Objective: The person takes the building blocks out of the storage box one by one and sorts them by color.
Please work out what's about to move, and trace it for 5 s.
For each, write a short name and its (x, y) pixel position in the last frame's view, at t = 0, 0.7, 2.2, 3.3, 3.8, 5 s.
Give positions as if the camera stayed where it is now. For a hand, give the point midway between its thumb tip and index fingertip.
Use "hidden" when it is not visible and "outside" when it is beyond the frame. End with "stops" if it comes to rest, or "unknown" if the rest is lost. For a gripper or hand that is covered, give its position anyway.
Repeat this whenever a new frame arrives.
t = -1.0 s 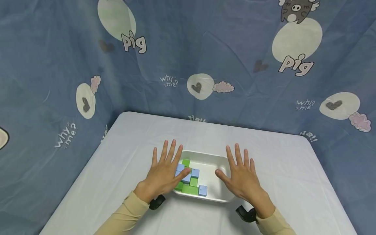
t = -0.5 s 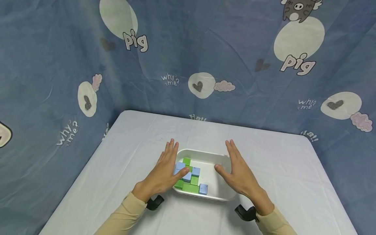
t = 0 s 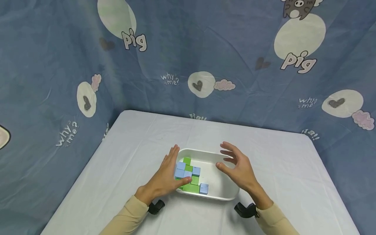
light blue cube block: (196, 171) (196, 171) (196, 171) (196, 170) (197, 165) (238, 149)
left hand: (180, 161) (182, 168) stops
right hand: (213, 153) (204, 153) (189, 161) (190, 173) (191, 166) (230, 150)

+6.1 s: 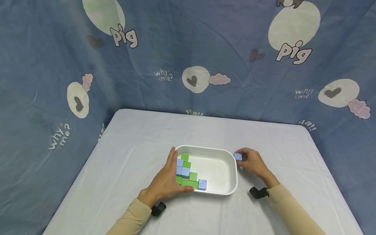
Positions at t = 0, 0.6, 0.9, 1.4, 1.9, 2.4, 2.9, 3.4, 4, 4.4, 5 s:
right hand: (230, 157) (233, 152) (234, 147) (221, 140) (202, 141) (187, 147) (181, 153) (176, 163) (177, 170) stops

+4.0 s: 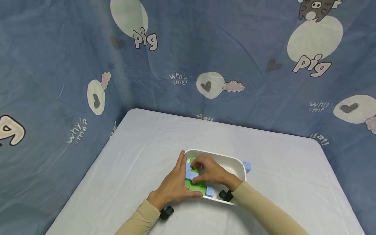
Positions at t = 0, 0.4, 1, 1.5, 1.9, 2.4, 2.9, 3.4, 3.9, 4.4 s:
light blue cube block: (194, 176) (194, 176) (195, 176) (200, 167) (209, 160) (223, 154) (240, 155) (252, 158) (260, 162) (261, 167)
right hand: (187, 174) (187, 178) (188, 176) (193, 167) (201, 162) (215, 156) (231, 156) (243, 158) (252, 161) (253, 166)

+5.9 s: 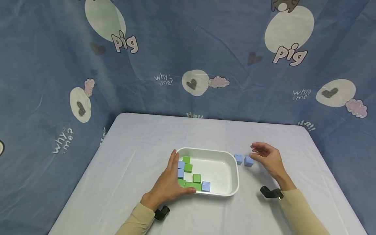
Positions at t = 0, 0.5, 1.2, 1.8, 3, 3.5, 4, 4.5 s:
right hand: (245, 150) (233, 145) (212, 144) (190, 151) (173, 163) (174, 166) (175, 169) (178, 166)

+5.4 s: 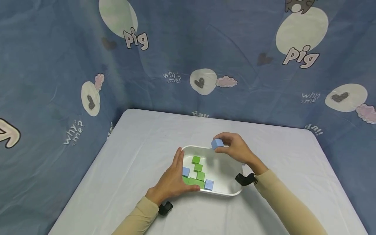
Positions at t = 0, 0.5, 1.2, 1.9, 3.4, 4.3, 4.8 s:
light blue cube block: (217, 144) (235, 143) (261, 145) (269, 154) (265, 161) stops
right hand: (208, 146) (226, 142) (252, 144) (260, 153) (257, 157) (251, 144) (235, 139)

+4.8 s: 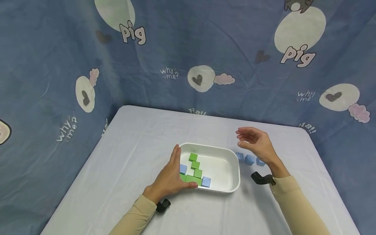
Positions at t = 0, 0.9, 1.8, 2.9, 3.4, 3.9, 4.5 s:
light blue cube block: (183, 169) (183, 169) (183, 169) (185, 170) (188, 161) (203, 148) (225, 140)
right hand: (233, 136) (201, 142) (178, 160) (178, 171) (179, 163) (194, 149) (217, 141)

